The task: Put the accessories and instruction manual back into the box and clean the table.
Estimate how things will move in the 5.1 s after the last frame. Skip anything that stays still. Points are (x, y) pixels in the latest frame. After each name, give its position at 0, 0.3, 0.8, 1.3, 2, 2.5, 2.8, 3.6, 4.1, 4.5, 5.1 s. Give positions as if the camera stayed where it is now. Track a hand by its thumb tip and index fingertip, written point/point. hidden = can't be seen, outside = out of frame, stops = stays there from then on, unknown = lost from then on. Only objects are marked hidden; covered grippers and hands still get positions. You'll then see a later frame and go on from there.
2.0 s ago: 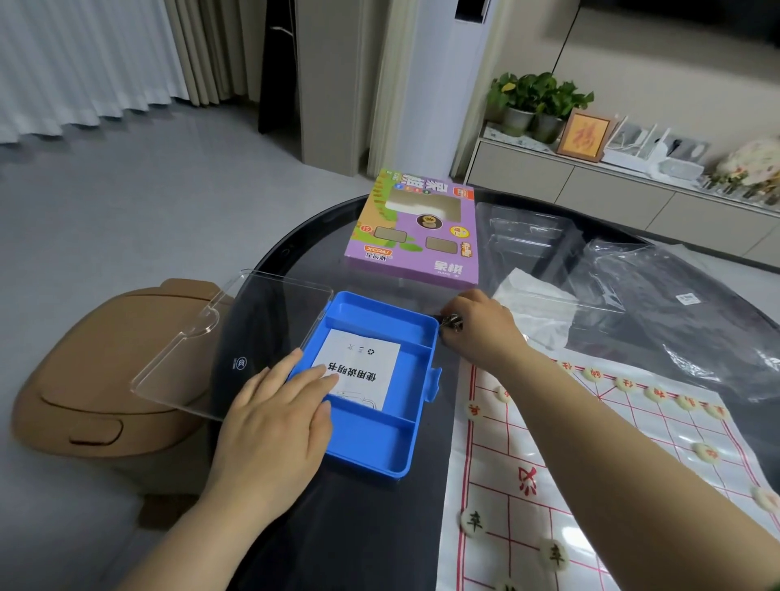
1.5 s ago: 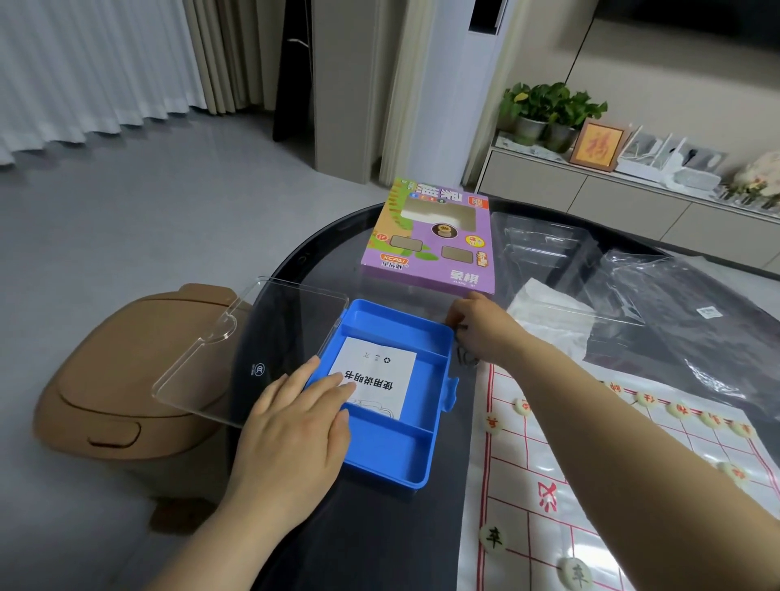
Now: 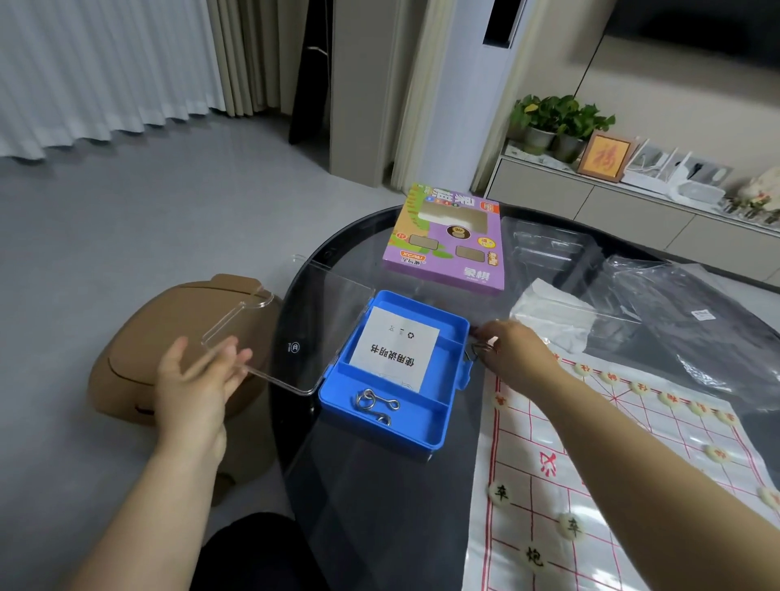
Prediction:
blue plastic case with clear lid: (400, 368) (399, 368) (412, 363) (417, 355) (394, 345) (395, 348) (395, 341) (419, 343) (419, 331) (414, 344) (476, 323)
metal wire puzzle: (477, 347) (480, 338) (440, 397) hidden hidden hidden hidden hidden hidden hidden hidden
left hand: (233, 346)/(187, 329) (231, 326)/(207, 298) (341, 337)/(330, 294) (403, 382)/(408, 354) (427, 429)/(404, 414) (403, 371)/(365, 321) (380, 346)/(354, 303) (398, 371)/(411, 345) (403, 357)/(413, 335) (396, 366)/(404, 344) (424, 306)/(424, 299)
right hand: (481, 346)/(468, 332) (492, 335)/(477, 330) (434, 389)/(420, 376) (445, 379)/(435, 377) (490, 363)/(470, 345) (466, 365)/(456, 354) (468, 352)/(464, 340) (485, 339)/(462, 343) (486, 343)/(465, 346) (477, 347)/(460, 357) (544, 339)/(534, 332)

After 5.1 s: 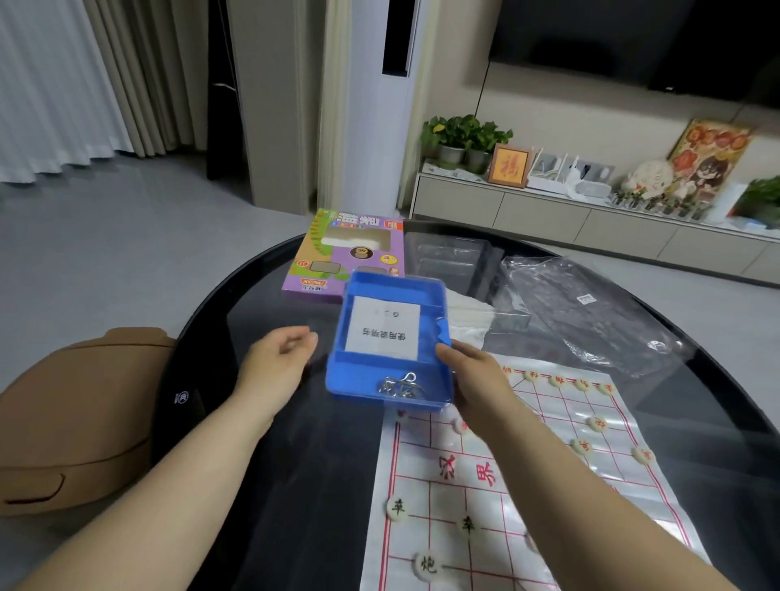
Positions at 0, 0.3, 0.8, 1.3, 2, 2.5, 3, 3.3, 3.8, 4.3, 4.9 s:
blue plastic case with clear lid: (390, 338) (521, 316) (549, 332) (567, 302) (397, 338) (339, 379) (331, 401) (293, 386) (295, 385) (292, 428) (314, 415)
clear plastic tray: (451, 268) (451, 268) (458, 276) (463, 254) (355, 346) (322, 392) (323, 409) (283, 394) (285, 393) (273, 436) (295, 420)
left hand: (312, 333)/(315, 325) (430, 295)/(425, 291) (429, 291)/(412, 280) (422, 255)/(415, 261) (312, 419)/(325, 368) (298, 453)/(302, 415) (295, 463)/(305, 427) (271, 450)/(275, 418) (264, 432)/(262, 412) (209, 344)/(208, 316) (236, 366)/(218, 324)
right hand: (431, 346)/(423, 341) (558, 325)/(548, 319) (585, 341)/(577, 338) (608, 317)/(606, 316) (460, 334)/(458, 307) (409, 351)/(422, 317) (386, 391)/(385, 392) (404, 361)/(385, 376) (364, 392)/(352, 376) (367, 389)/(354, 389) (374, 362)/(366, 365)

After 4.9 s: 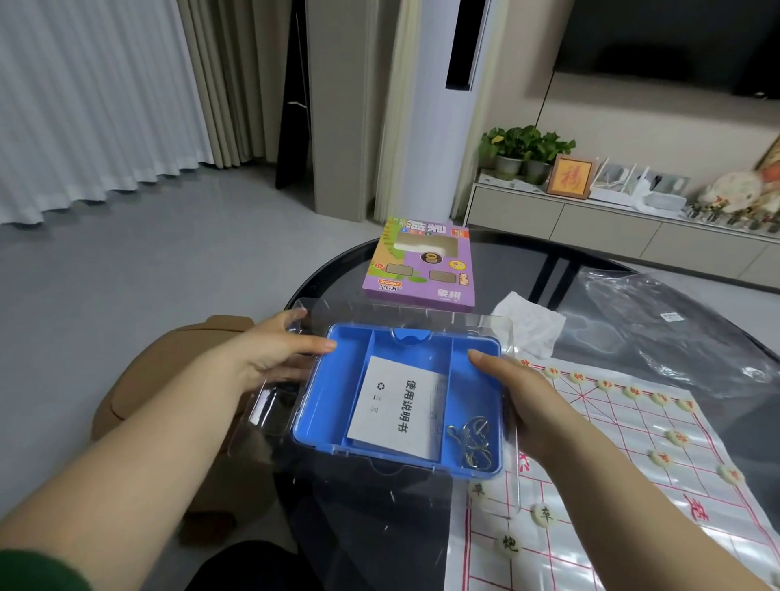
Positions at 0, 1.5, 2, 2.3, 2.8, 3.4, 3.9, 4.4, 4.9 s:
blue plastic case with clear lid: (402, 397) (540, 364) (517, 429) (502, 412) (515, 421) (504, 415) (499, 418) (492, 419) (478, 404)
clear plastic tray: (388, 400) (525, 371) (494, 436) (477, 422) (496, 428) (487, 425) (483, 427) (476, 426) (465, 412)
purple cardboard game box: (422, 262) (398, 274) (342, 306) (337, 317) (331, 342) (327, 336) (320, 343) (313, 352) (313, 345)
left hand: (334, 350)/(314, 314) (374, 294)/(373, 289) (307, 304)/(304, 291) (311, 327)/(315, 311) (331, 363)/(334, 357) (334, 403)/(337, 373) (304, 408)/(317, 383) (296, 418)/(317, 414) (310, 394)/(311, 369)
right hand: (461, 353)/(455, 354) (604, 342)/(593, 350) (600, 394)/(590, 405) (578, 374)/(575, 391) (589, 388)/(586, 402) (571, 386)/(569, 402) (564, 391)/(563, 402) (557, 391)/(556, 402) (550, 379)/(543, 388)

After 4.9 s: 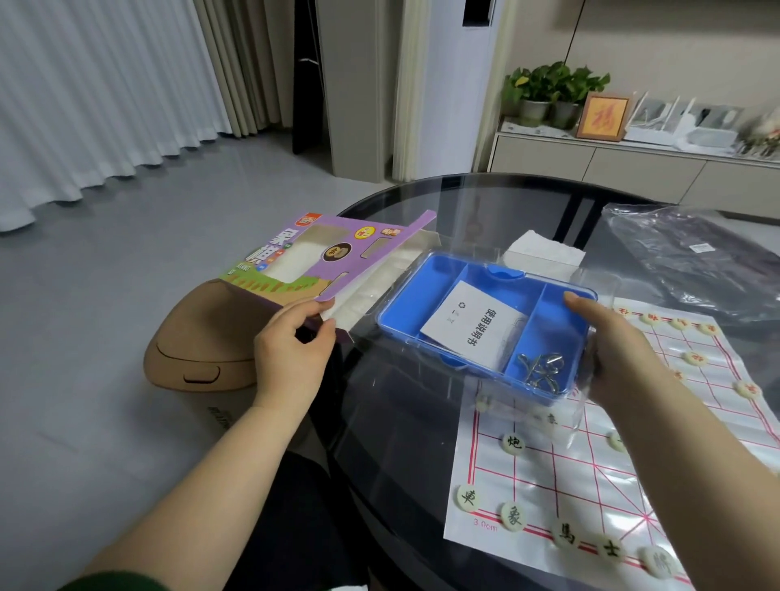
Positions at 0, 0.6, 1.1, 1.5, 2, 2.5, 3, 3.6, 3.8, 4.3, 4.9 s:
blue plastic case with clear lid: (485, 323) (470, 322) (480, 333) (461, 259) (412, 125) (408, 105) hidden hidden hidden hidden hidden
clear plastic tray: (473, 331) (474, 342) (476, 359) (461, 271) (412, 118) hidden hidden hidden hidden hidden hidden
purple cardboard game box: (324, 266) (350, 277) (408, 279) (429, 234) (407, 202) (406, 207) (404, 200) (405, 201) (403, 199) (405, 202) (404, 205)
left hand: (326, 317)/(326, 295) (383, 339)/(390, 308) (440, 327)/(442, 289) (389, 218)/(400, 201) (332, 19)/(322, 16) (345, 81)/(339, 44) (328, 84)/(322, 77) (346, 87)/(337, 71) (336, 56)/(333, 64) (338, 52)/(346, 54) (345, 73)/(364, 57)
right hand: (556, 295)/(548, 304) (521, 289)/(510, 293) (532, 266)/(495, 285) (529, 208)/(521, 209) (502, 96)/(494, 118) (521, 81)/(511, 70) (503, 74)/(490, 81) (462, 91)/(460, 73) (466, 77)/(462, 69) (471, 69)/(456, 43) (470, 75)/(452, 65)

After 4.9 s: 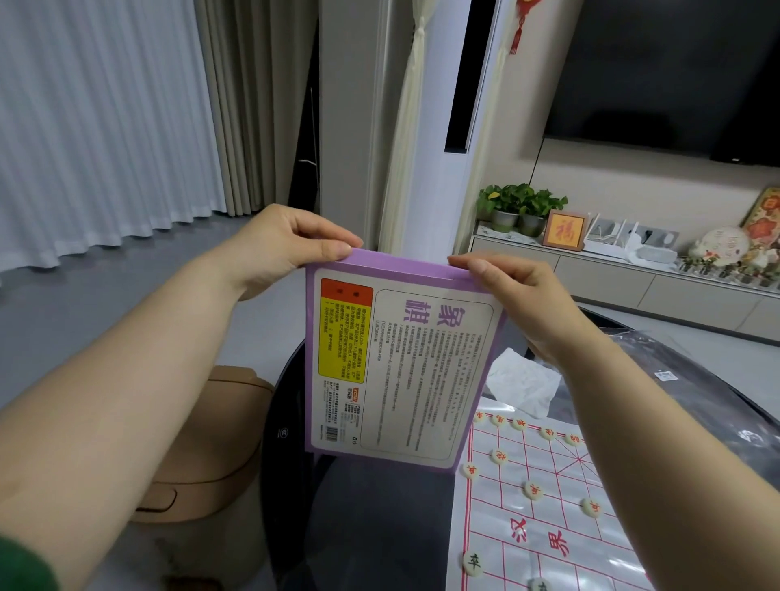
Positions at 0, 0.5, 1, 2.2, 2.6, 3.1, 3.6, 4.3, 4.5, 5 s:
purple cardboard game box: (399, 361) (398, 356) (364, 357) (350, 377) (370, 376) (438, 377) (695, 463) outside outside outside
left hand: (351, 240)/(369, 230) (327, 251)/(342, 237) (336, 263)/(337, 222) (324, 246)/(340, 240) (349, 268)/(342, 234) (394, 316)/(374, 270) (555, 449)/(577, 360) (723, 405)/(706, 404) (716, 449)/(706, 424) (674, 418)/(658, 417)
right hand: (462, 257)/(447, 252) (459, 270)/(451, 260) (368, 249)/(359, 230) (343, 283)/(327, 251) (420, 295)/(418, 241) (527, 244)/(544, 227) (646, 353)/(661, 373) outside outside outside

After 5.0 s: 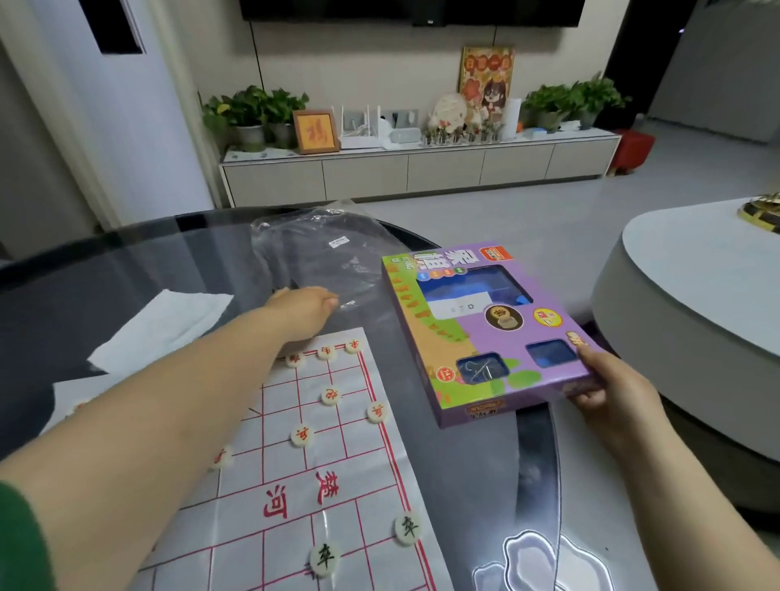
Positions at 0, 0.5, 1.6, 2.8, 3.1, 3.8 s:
blue plastic case with clear lid: (469, 294) (442, 291) (427, 286) (205, 436) stops
purple cardboard game box: (485, 324) (464, 321) (460, 318) hidden hidden hidden
clear plastic bag: (327, 256) (292, 251) (255, 245) outside hidden outside
left hand: (335, 293)/(337, 297) (290, 290)/(294, 285) (218, 278)/(234, 298) unknown
right hand: (570, 348)/(556, 346) (541, 326)/(538, 324) (448, 324)/(456, 297) outside unknown

